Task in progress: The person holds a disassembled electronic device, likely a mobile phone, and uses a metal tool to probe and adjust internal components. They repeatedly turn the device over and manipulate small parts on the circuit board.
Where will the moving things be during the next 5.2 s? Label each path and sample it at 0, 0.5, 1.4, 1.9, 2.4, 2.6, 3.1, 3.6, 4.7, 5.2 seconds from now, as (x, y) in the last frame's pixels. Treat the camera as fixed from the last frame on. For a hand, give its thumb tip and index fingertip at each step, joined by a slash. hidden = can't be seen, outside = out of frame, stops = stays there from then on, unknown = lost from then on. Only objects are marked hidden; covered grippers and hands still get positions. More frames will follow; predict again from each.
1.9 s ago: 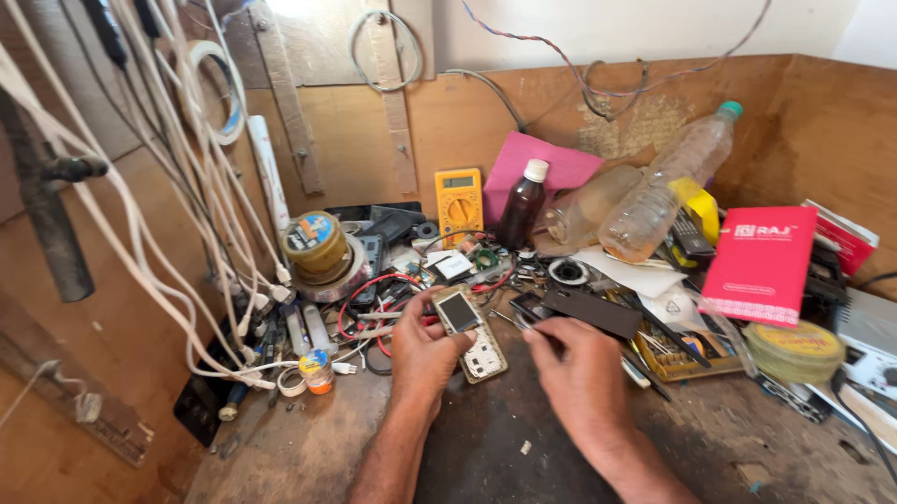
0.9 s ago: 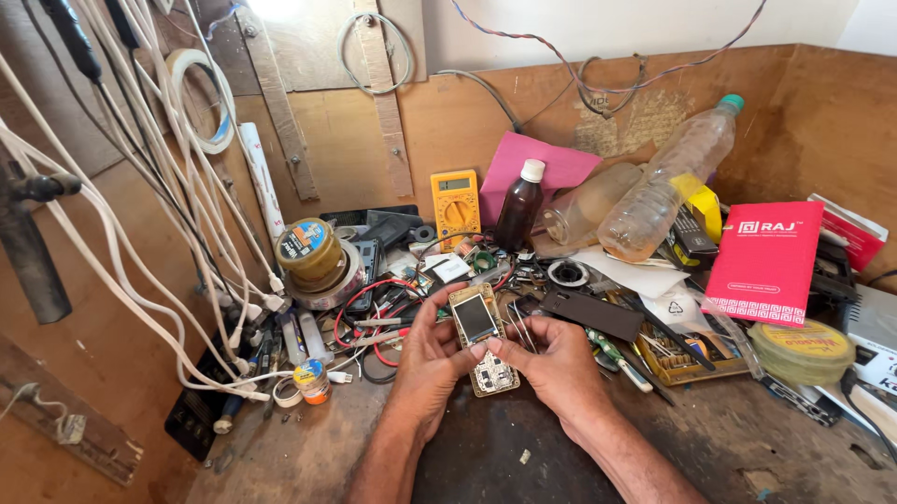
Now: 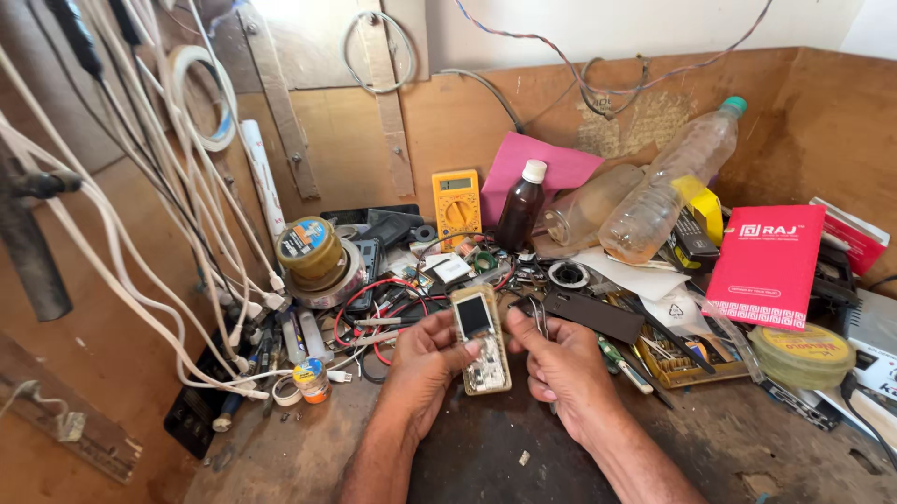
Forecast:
opened gold keypad phone: (481, 339) (487, 352) (475, 340) (470, 342) (469, 348) (465, 348) (461, 357) (464, 365) (462, 366) (460, 355)
metal tweezers: (542, 329) (540, 325) (542, 317) (539, 323) (538, 325) (537, 326) (523, 317) (507, 333) (507, 336) (514, 336)
left hand: (480, 347)/(473, 309) (488, 355)/(492, 317) (484, 361)/(456, 324) (482, 364)/(449, 324) (487, 369)/(451, 329) (485, 368)/(443, 332) (486, 365)/(434, 340) (461, 358)/(446, 309) (465, 362)/(429, 332) (466, 377)/(412, 307)
right hand: (513, 318)/(518, 345) (519, 314)/(520, 345) (519, 321)/(522, 320) (517, 329)/(522, 325) (516, 329)/(521, 327) (515, 332)/(521, 327) (516, 331)/(527, 320) (493, 343)/(503, 332) (496, 345)/(509, 334) (503, 338)/(510, 335)

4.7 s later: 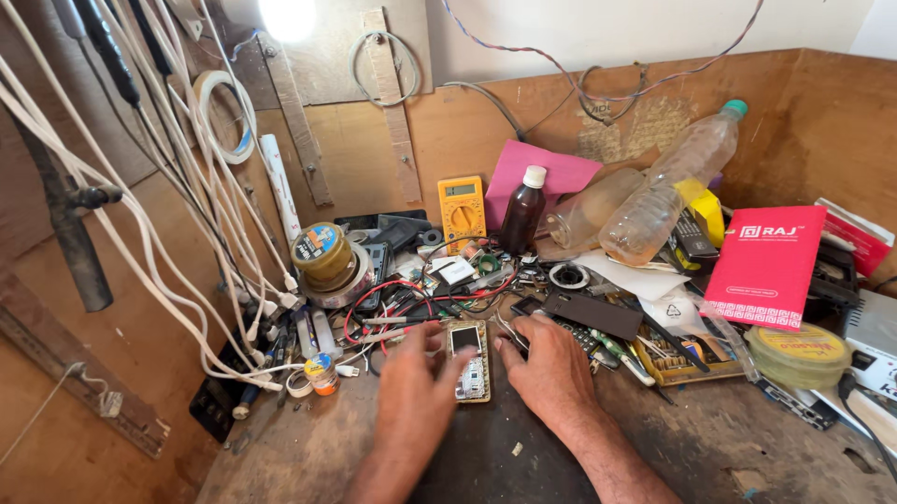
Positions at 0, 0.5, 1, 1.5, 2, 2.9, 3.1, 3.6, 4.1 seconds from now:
opened gold keypad phone: (468, 361) (465, 350) (464, 346) (481, 356) (490, 358) (476, 347) (469, 342) (467, 338) (462, 345)
metal tweezers: (512, 333) (518, 333) (529, 324) (529, 315) (518, 326) (523, 326) (520, 334) (522, 333) (519, 341)
left hand: (470, 357)/(437, 328) (470, 370)/(421, 304) (467, 373)/(425, 305) (473, 366)/(463, 313) (484, 368)/(480, 325) (467, 364)/(461, 316) (458, 363)/(453, 314) (457, 360)/(449, 317) (462, 334)/(454, 313)
right hand: (501, 342)/(514, 331) (507, 335)/(514, 332) (505, 317)/(511, 336) (512, 315)/(506, 337) (489, 336)/(499, 309) (493, 350)/(492, 319) (509, 350)/(492, 329) (490, 350)/(496, 348) (485, 358)/(494, 354)

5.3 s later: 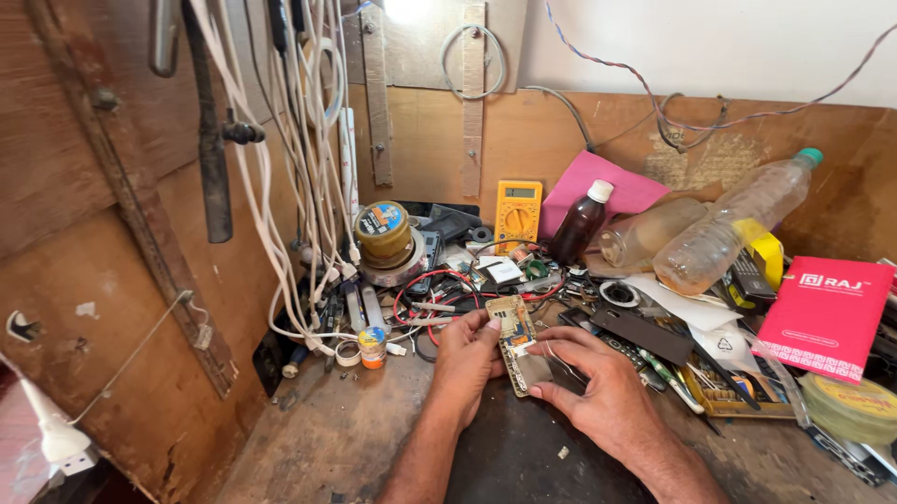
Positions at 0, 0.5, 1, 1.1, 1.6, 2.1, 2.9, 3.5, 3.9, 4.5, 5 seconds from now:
metal tweezers: (563, 364) (564, 350) (564, 335) (562, 330) (579, 342) (576, 309) (578, 307) (580, 312) (582, 313) (590, 346) (589, 347)
left hand: (497, 317)/(510, 311) (499, 319)/(513, 319) (501, 319)/(517, 319) (503, 319)/(520, 318) (503, 315)/(508, 305) (514, 330)/(511, 308) stops
right hand: (534, 395)/(534, 351) (532, 396)/(532, 362) (532, 331)/(537, 321) (529, 323)/(532, 313) (536, 354)/(539, 335) (539, 300)/(545, 299) (533, 308)/(537, 315) (541, 318)/(544, 324) (542, 319)/(546, 326) (540, 320)/(552, 328) (539, 320)/(555, 327)

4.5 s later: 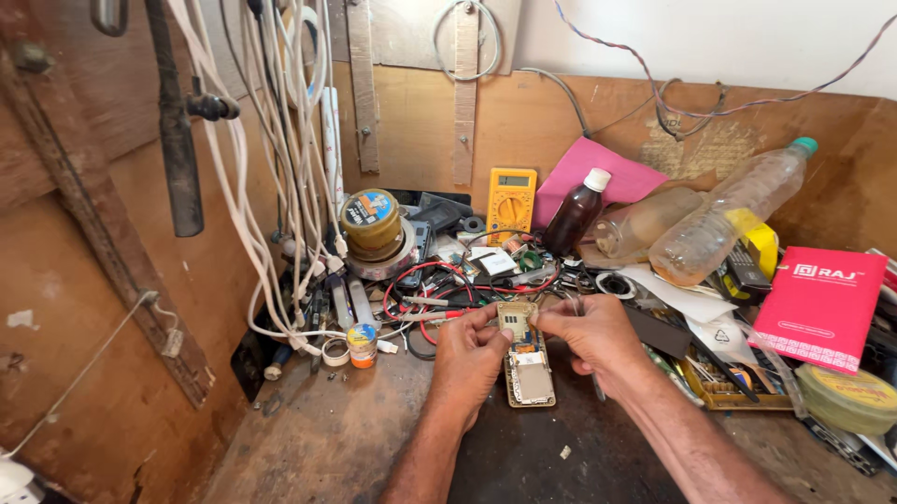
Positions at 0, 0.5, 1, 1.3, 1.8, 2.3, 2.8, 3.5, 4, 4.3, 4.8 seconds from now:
metal tweezers: (587, 343) (586, 344) (588, 346) (589, 346) (590, 356) (585, 355) (580, 374) (574, 333) (570, 306) (579, 305) (575, 297)
left hand: (512, 332)/(511, 303) (511, 332)/(507, 301) (515, 332)/(514, 303) (514, 333)/(512, 303) (511, 324)/(510, 299) (507, 324)/(507, 299) (503, 323)/(498, 302) (498, 319)/(500, 300) (498, 319)/(502, 299) (515, 324)/(503, 300) (520, 337)/(502, 301)
right hand: (536, 317)/(548, 325) (534, 317)/(551, 324) (538, 319)/(553, 325) (537, 320)/(554, 325) (532, 327)/(548, 333) (528, 326)/(542, 329) (547, 379)/(547, 356) (532, 349)/(533, 329) (534, 303)/(532, 287) (542, 304)/(547, 297) (530, 298)/(534, 306)

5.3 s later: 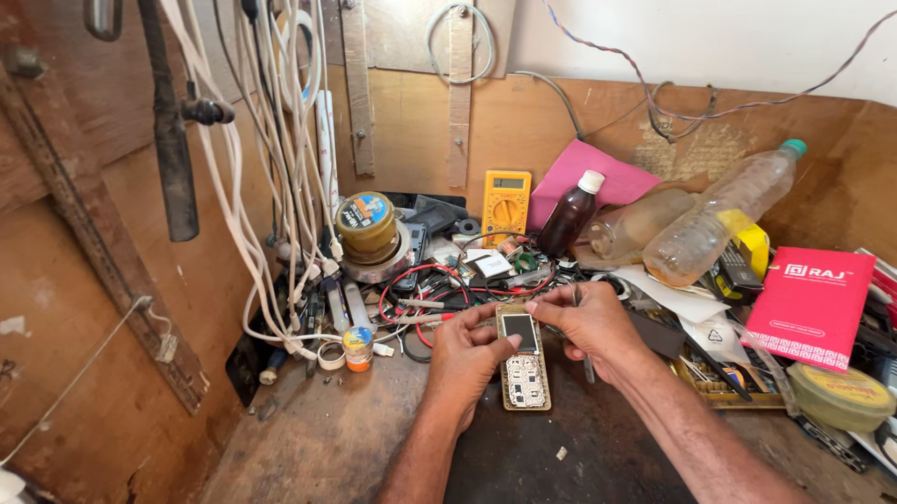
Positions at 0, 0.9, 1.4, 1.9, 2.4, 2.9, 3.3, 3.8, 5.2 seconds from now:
opened gold keypad phone: (523, 356) (522, 337) (496, 313) (490, 324) (484, 322) (480, 326) (486, 325) (495, 323) (531, 347)
metal tweezers: (582, 332) (580, 355) (586, 361) (578, 363) (576, 364) (571, 364) (583, 344) (581, 313) (565, 328)
left hand: (517, 341)/(501, 304) (530, 337)/(506, 290) (486, 312)/(502, 298) (463, 305)/(501, 302) (463, 308)/(502, 295) (460, 312)/(497, 299) (463, 309)/(495, 301) (479, 306)/(505, 312) (530, 358)/(526, 341)
right hand: (531, 304)/(536, 313) (543, 316)/(552, 327) (571, 301)/(551, 323) (552, 312)/(542, 335) (547, 319)/(542, 339) (560, 317)/(536, 329) (579, 308)/(563, 296) (569, 310)/(546, 315) (530, 336)/(542, 299)

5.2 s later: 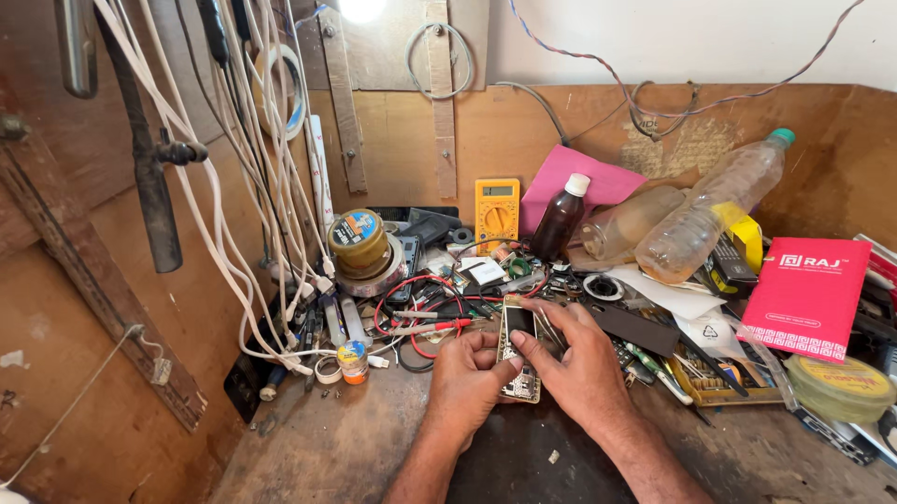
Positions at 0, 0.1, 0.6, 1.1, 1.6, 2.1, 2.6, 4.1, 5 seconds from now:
opened gold keypad phone: (520, 350) (521, 352) (519, 349) (519, 348) (504, 343) (516, 355) (533, 362) stops
metal tweezers: (551, 329) (553, 329) (559, 325) (561, 317) (564, 347) (547, 360) (555, 362) (558, 360) (625, 383)
left hand: (520, 361)/(516, 343) (521, 362)/(517, 345) (520, 361)/(511, 345) (519, 362)/(509, 345) (503, 355)/(499, 337) (466, 335)/(503, 341) (495, 334)/(483, 291) (494, 344)/(492, 297) (510, 342)/(497, 292)
right hand: (517, 339)/(527, 302) (517, 337)/(530, 302) (527, 325)/(541, 303) (528, 322)/(535, 334) (523, 349)/(539, 345) (510, 389)/(542, 358) (527, 393)/(553, 356) (524, 392)/(553, 348) (629, 399)/(625, 371)

